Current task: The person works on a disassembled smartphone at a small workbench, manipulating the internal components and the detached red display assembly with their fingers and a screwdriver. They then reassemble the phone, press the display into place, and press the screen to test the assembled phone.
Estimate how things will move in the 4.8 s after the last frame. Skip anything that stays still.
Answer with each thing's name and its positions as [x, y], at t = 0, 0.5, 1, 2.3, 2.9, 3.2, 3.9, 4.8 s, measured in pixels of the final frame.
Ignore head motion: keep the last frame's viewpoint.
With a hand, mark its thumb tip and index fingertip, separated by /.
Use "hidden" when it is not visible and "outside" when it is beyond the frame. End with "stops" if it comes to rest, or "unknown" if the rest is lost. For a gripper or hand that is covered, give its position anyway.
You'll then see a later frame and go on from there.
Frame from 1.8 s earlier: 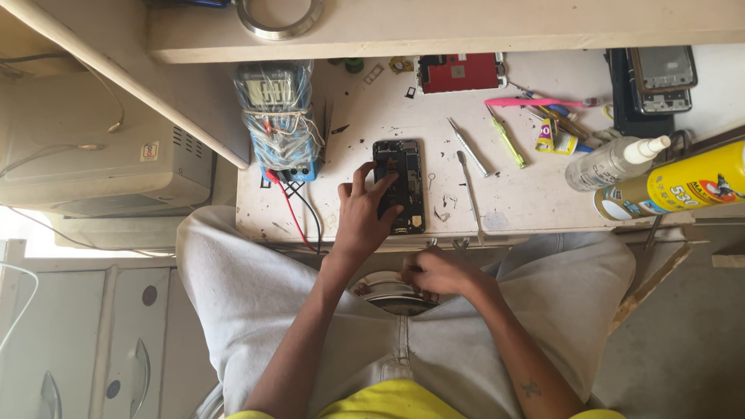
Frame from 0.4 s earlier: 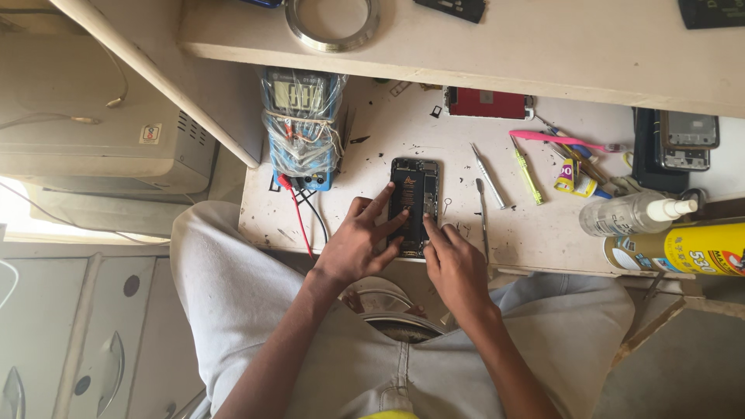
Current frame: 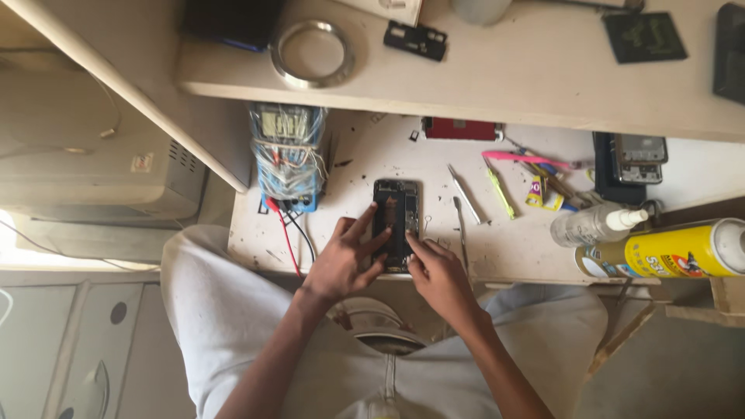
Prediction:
left hand: [384, 262]/[391, 232] [387, 255]/[393, 227] [389, 256]/[394, 227] [388, 254]/[393, 225] [390, 254]/[395, 226] [390, 254]/[396, 226] [392, 253]/[396, 224] [393, 248]/[399, 223]
right hand: [412, 257]/[409, 230] [418, 246]/[412, 226] [419, 245]/[414, 227] [412, 248]/[412, 225] [408, 253]/[412, 226] [410, 254]/[413, 227] [418, 244]/[416, 227] [449, 236]/[449, 231]

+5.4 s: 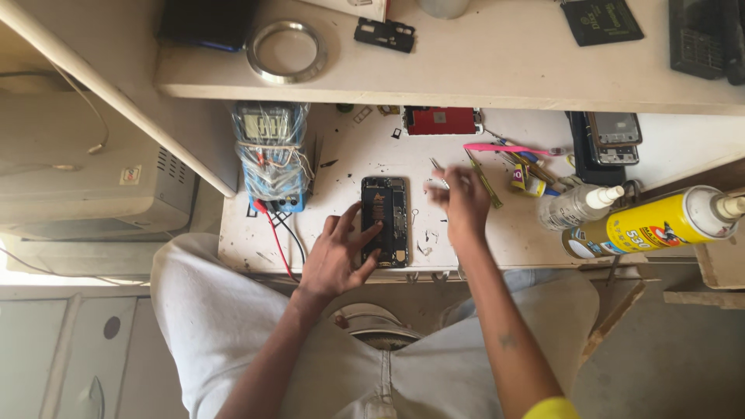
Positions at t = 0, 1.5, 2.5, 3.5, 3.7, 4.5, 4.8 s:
red-backed phone display assembly: [442, 120] [442, 120] hidden hidden hidden [455, 129] [447, 158]
right hand: [449, 168]/[447, 167] [466, 101]/[466, 106] [479, 56]/[473, 50] [493, 53]/[480, 44] [495, 52]/[474, 50] [484, 92]/[488, 87] [468, 126]/[469, 136]

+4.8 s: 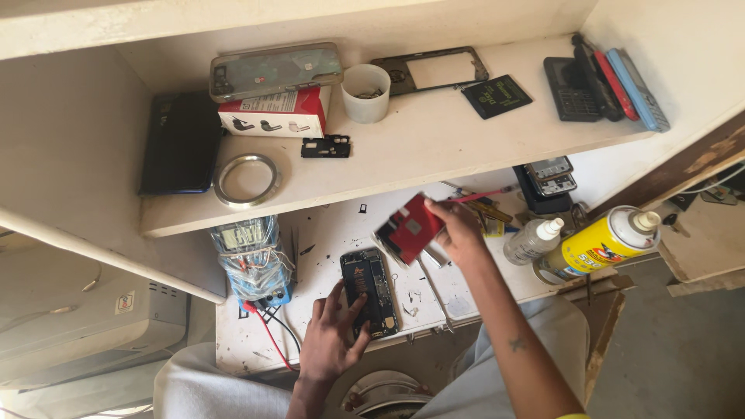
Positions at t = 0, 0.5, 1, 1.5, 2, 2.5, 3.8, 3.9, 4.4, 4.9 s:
red-backed phone display assembly: [410, 228] [411, 290] [400, 286] [396, 278] [432, 261] [409, 267] [401, 273] [401, 273] [407, 270] [403, 267]
left hand: [367, 328]/[364, 297] [364, 320]/[379, 319] [380, 329]/[391, 326] [380, 323]/[386, 326] [366, 324]/[367, 318] [377, 332]/[377, 315] [389, 331]/[376, 299] stops
right hand: [422, 195]/[427, 201] [425, 247]/[429, 248] [408, 282]/[405, 265] [401, 298]/[397, 279] [432, 284]/[430, 264] [413, 287]/[419, 284] [406, 297]/[409, 277] [407, 297]/[410, 275] [411, 301]/[414, 279] [396, 290]/[397, 283]

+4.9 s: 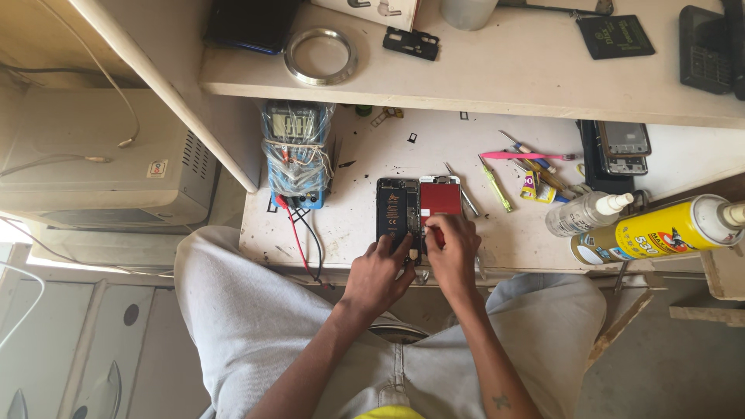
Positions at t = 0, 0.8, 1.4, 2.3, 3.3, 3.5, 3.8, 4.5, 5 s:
right hand: [427, 230]/[430, 223] [426, 233]/[422, 226] [427, 238]/[417, 226] [425, 249]/[414, 234] [447, 233]/[458, 227] [447, 230]/[462, 225] [439, 225]/[456, 216] [436, 226]/[450, 217] [436, 227]/[449, 219]

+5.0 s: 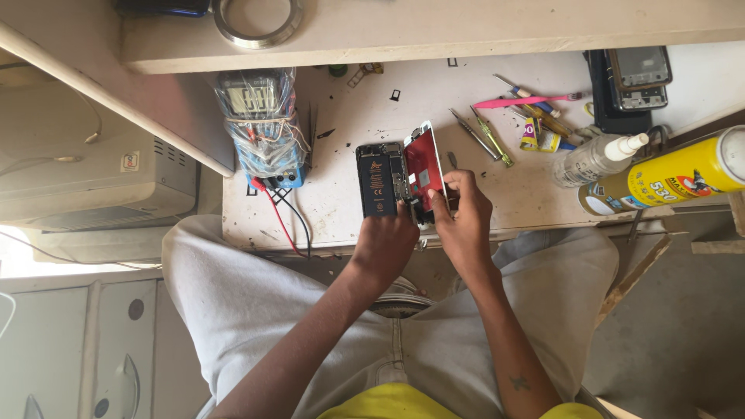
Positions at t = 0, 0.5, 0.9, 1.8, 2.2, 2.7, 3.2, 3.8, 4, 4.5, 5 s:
left hand: [400, 231]/[400, 210] [393, 239]/[396, 202] [396, 246]/[394, 207] [405, 238]/[401, 193] [403, 236]/[397, 203] [407, 237]/[399, 203] [404, 232]/[400, 210] [397, 238]/[397, 207] [391, 237]/[402, 201] [391, 234]/[400, 199] [390, 225]/[399, 203]

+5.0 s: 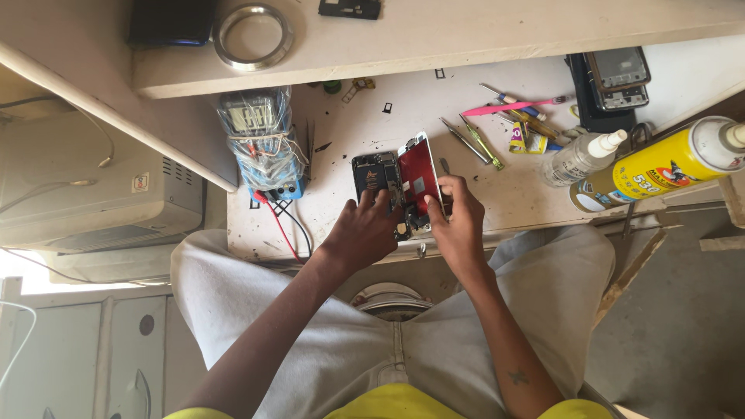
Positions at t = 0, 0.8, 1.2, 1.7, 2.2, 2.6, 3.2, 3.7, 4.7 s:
left hand: [384, 231]/[392, 210] [388, 229]/[397, 208] [389, 231]/[397, 207] [389, 229]/[397, 193] [385, 229]/[402, 198] [387, 224]/[398, 199] [388, 228]/[395, 199] [387, 232]/[397, 201] [391, 243]/[399, 208]
right hand: [428, 197]/[438, 183] [415, 216]/[410, 191] [417, 212]/[411, 197] [413, 206]/[411, 195] [416, 213]/[412, 201] [440, 197]/[443, 170] [441, 191]/[446, 174] [438, 197]/[442, 185] [439, 200]/[444, 186]

